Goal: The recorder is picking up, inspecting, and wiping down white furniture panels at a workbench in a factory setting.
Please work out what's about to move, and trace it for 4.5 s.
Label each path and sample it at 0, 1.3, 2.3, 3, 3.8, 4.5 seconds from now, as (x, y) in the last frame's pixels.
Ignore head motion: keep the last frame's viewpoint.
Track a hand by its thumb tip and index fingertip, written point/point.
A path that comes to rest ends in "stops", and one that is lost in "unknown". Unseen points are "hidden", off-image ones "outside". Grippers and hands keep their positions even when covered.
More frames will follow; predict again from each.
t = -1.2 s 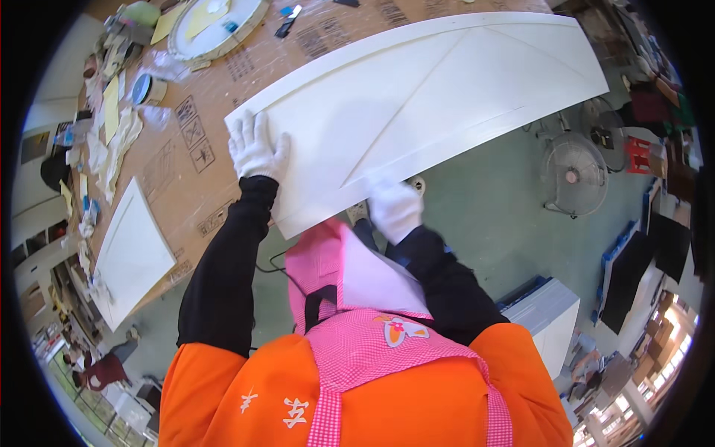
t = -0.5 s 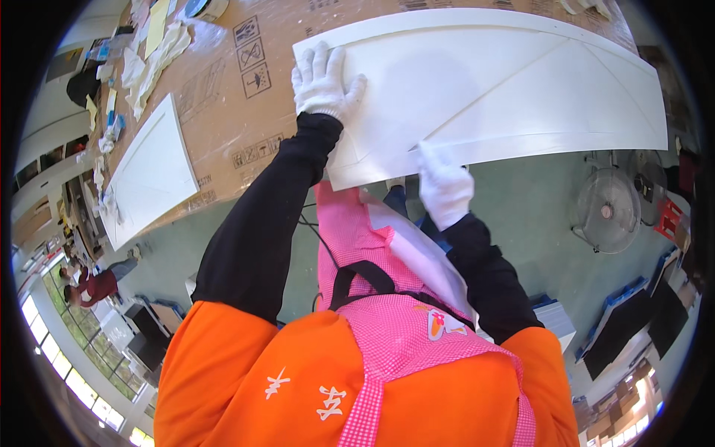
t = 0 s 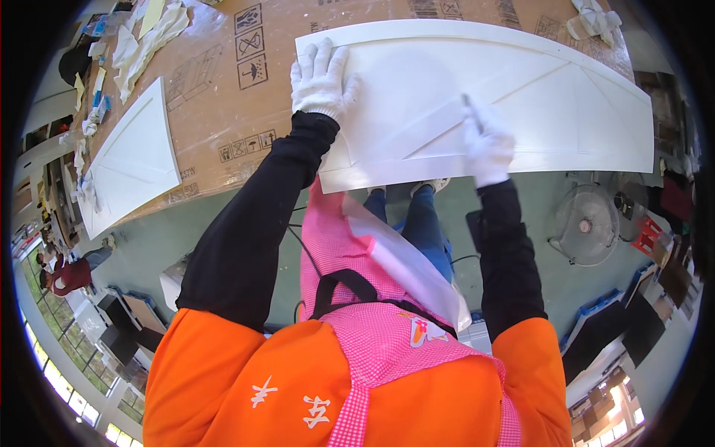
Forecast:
small metal scraper blade: (469, 107) (499, 132) hidden hidden hidden hidden
left hand: (358, 78)/(345, 49) (317, 86)/(317, 61) (361, 58)/(350, 35) (329, 67)/(324, 45) stops
right hand: (462, 121)/(463, 101) (497, 130)/(501, 119) (474, 251)/(472, 252) (467, 229)/(465, 232) stops

